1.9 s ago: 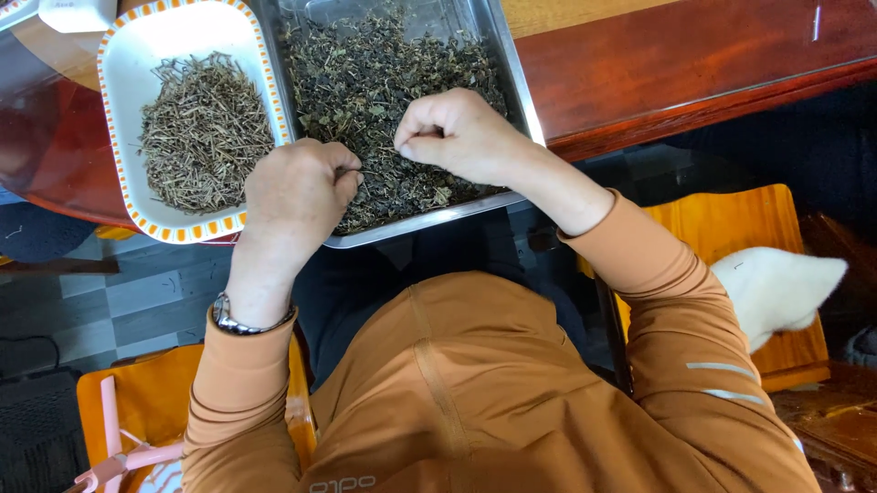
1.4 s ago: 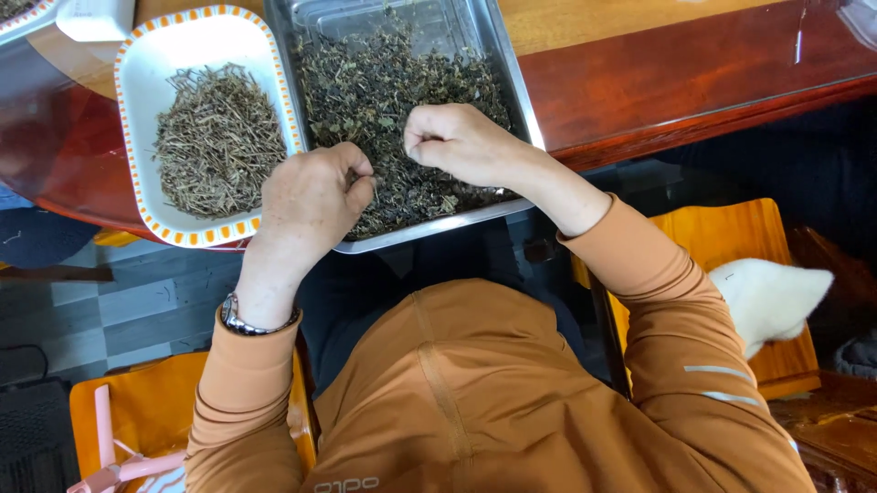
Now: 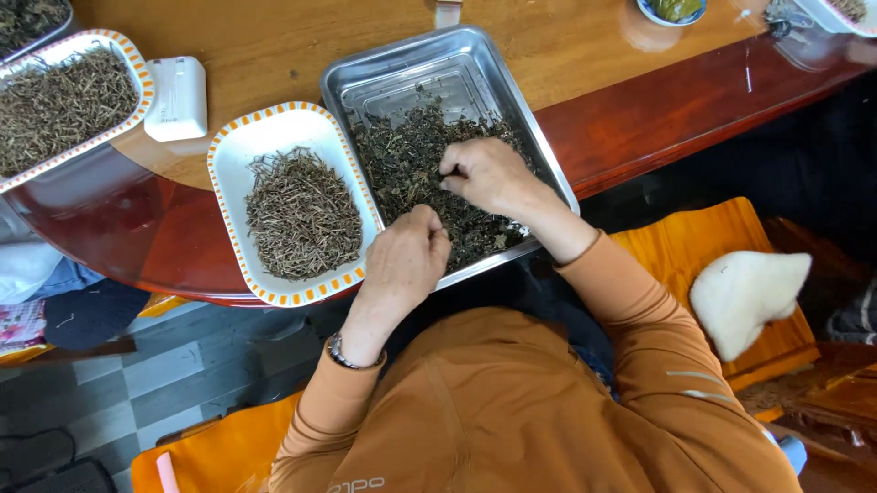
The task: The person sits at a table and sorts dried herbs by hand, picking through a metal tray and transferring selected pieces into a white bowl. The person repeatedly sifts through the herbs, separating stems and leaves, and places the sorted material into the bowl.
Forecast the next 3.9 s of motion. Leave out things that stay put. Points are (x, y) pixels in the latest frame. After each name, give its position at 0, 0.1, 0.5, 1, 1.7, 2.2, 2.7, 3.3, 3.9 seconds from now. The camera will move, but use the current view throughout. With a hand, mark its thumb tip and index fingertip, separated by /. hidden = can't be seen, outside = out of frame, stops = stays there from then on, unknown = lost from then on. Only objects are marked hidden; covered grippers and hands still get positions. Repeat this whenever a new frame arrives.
left hand: (441, 232)/(434, 233) (441, 229)/(436, 229) (427, 214)/(424, 208) (429, 203)/(426, 192) (422, 208)/(421, 202) (424, 229)/(422, 225) (429, 233)/(424, 235) (435, 218)/(438, 218) (380, 197)/(388, 205)
right hand: (447, 182)/(439, 177) (450, 184)/(444, 184) (470, 180)/(467, 176) (485, 168)/(482, 166) (453, 206)/(447, 205) (486, 188)/(481, 188) (522, 170)/(518, 167) (494, 197)/(491, 196) (441, 230)/(433, 237)

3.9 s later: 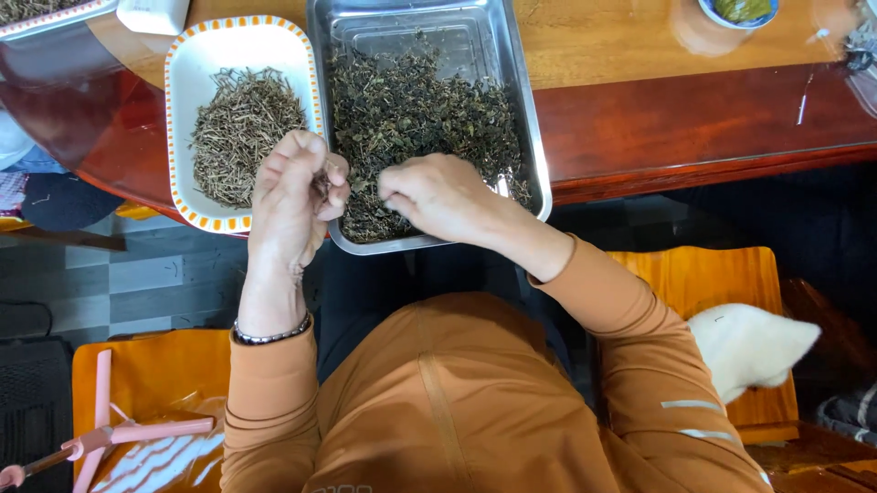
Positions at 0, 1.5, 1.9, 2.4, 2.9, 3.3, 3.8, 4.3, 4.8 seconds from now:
small bunch of dried herb stems: (322, 182) (340, 178) (350, 179) (362, 180) (375, 181) (381, 183) (367, 174) (369, 187) hidden
small bunch of dried herb pieces: hidden hidden hidden hidden hidden hidden (492, 159) (492, 166) (528, 170)
left hand: (317, 143)/(326, 154) (374, 168)/(376, 162) (413, 174)/(419, 167) (405, 184)/(409, 179) (398, 182)/(405, 178) (406, 185)/(411, 182) (404, 158)/(409, 170) (368, 164)/(379, 161) (399, 190)/(408, 179)
right hand: (391, 198)/(381, 204) (464, 175)/(458, 172) (473, 172)/(468, 176) (471, 166)/(467, 171) (430, 181)/(424, 179) (426, 172)/(424, 171) (453, 154)/(449, 156) (484, 150)/(492, 137) (533, 141)/(518, 139)

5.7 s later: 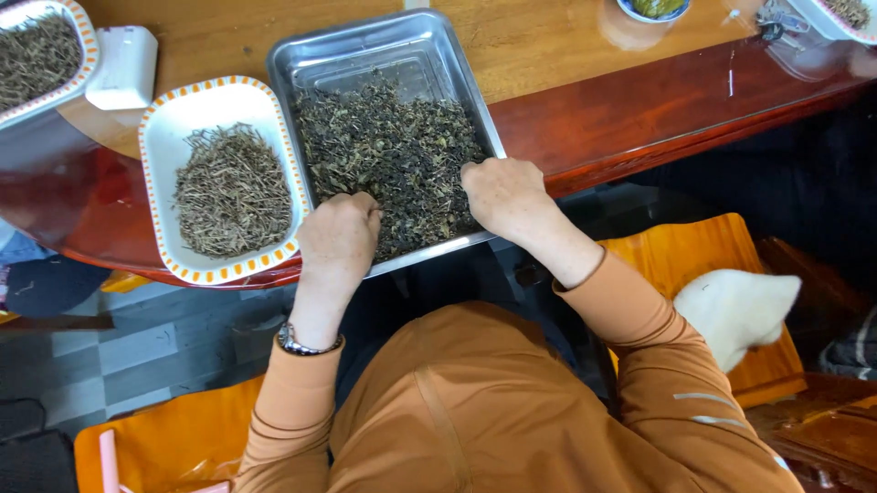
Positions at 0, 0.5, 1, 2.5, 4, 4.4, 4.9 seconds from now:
left hand: (375, 215)/(374, 213) (383, 215)/(380, 215) (372, 211)/(375, 205) (358, 191)/(355, 204) (341, 194)/(350, 203) (334, 190)/(345, 205) (330, 181)/(343, 209)
right hand: (475, 188)/(478, 190) (452, 201)/(451, 191) (459, 199)/(465, 191) (446, 219)/(449, 220) (402, 242)/(411, 240) (388, 230)/(382, 222) (391, 241)/(381, 240)

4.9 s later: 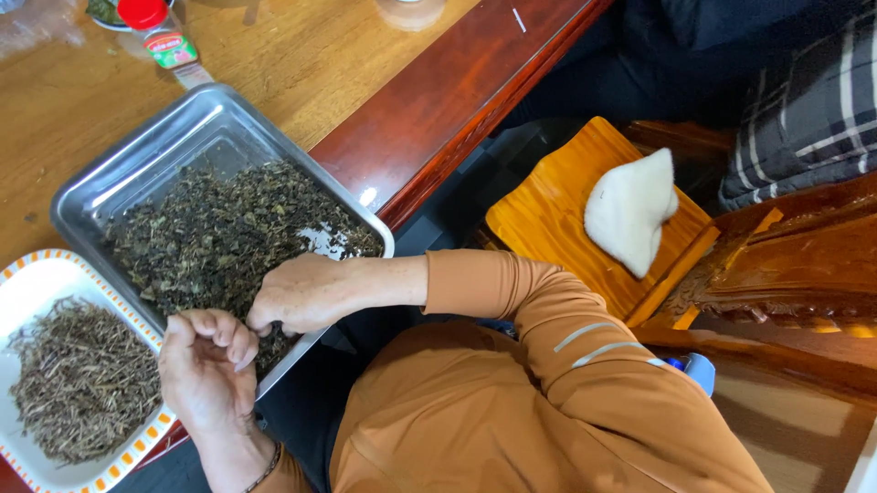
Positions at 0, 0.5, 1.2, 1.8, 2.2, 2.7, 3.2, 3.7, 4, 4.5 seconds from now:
small bunch of dried herb stems: (208, 342) (197, 344) hidden hidden hidden hidden hidden hidden (186, 351) (192, 352)
left hand: (176, 317)/(208, 334) (170, 330)/(208, 316) (191, 328)/(196, 312) (198, 322)/(199, 315) (194, 323)/(195, 318) (193, 325)/(194, 325) (195, 320)/(199, 315) (189, 328)/(193, 328) (161, 342)/(173, 339) (168, 343)/(175, 337)
right hand: (289, 325)/(277, 331) (265, 239)/(266, 243) (323, 269)/(322, 270) (313, 294)/(322, 296) (312, 289)/(324, 291) (321, 281)/(325, 284) (309, 281)/(324, 287) (305, 240)/(293, 235) (251, 276)/(246, 286) (272, 268)/(272, 277)

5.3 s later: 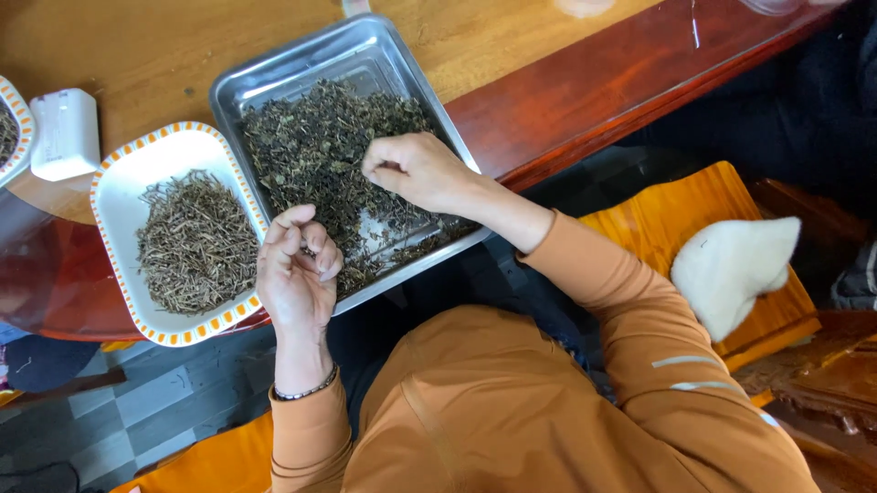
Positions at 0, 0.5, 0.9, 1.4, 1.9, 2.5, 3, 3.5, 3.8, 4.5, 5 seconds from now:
left hand: (298, 232)/(307, 214) (280, 238)/(286, 221) (278, 234)/(286, 228) (278, 232)/(289, 227) (280, 227)/(292, 227) (289, 220)/(302, 215) (299, 220)/(312, 214) (301, 220)/(312, 220) (307, 216)/(318, 216) (363, 228)/(356, 209) (325, 217)/(322, 209)
right hand: (367, 173)/(363, 173) (396, 169)/(396, 169) (446, 192)/(444, 196) (408, 209)/(419, 207) (395, 212)/(408, 197) (402, 206)/(406, 200) (390, 219)/(403, 203) (393, 215)/(410, 202) (388, 205)/(414, 203) (361, 220)/(374, 235) (443, 210)/(450, 201)

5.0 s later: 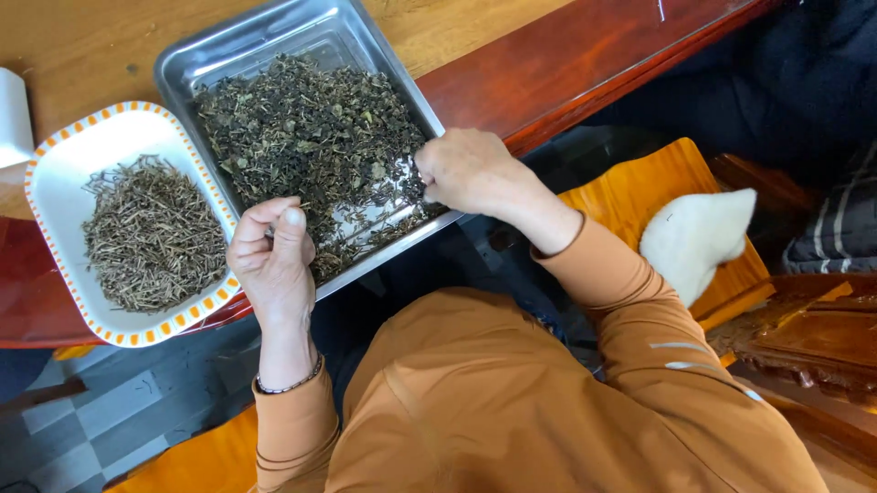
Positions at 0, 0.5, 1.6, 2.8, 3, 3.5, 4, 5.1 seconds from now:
left hand: (298, 209)/(294, 201) (291, 213)/(291, 206) (297, 212)/(297, 206) (305, 212)/(305, 207) (305, 214)/(304, 209) (312, 210)/(314, 201) (316, 207)/(314, 202) (257, 192)/(267, 198)
right hand: (421, 198)/(427, 189) (398, 169)/(396, 170) (396, 167)/(402, 177) (380, 152)/(392, 165) (381, 150)/(391, 160) (339, 199)/(329, 201) (330, 216)/(346, 226) (347, 115)/(330, 144)

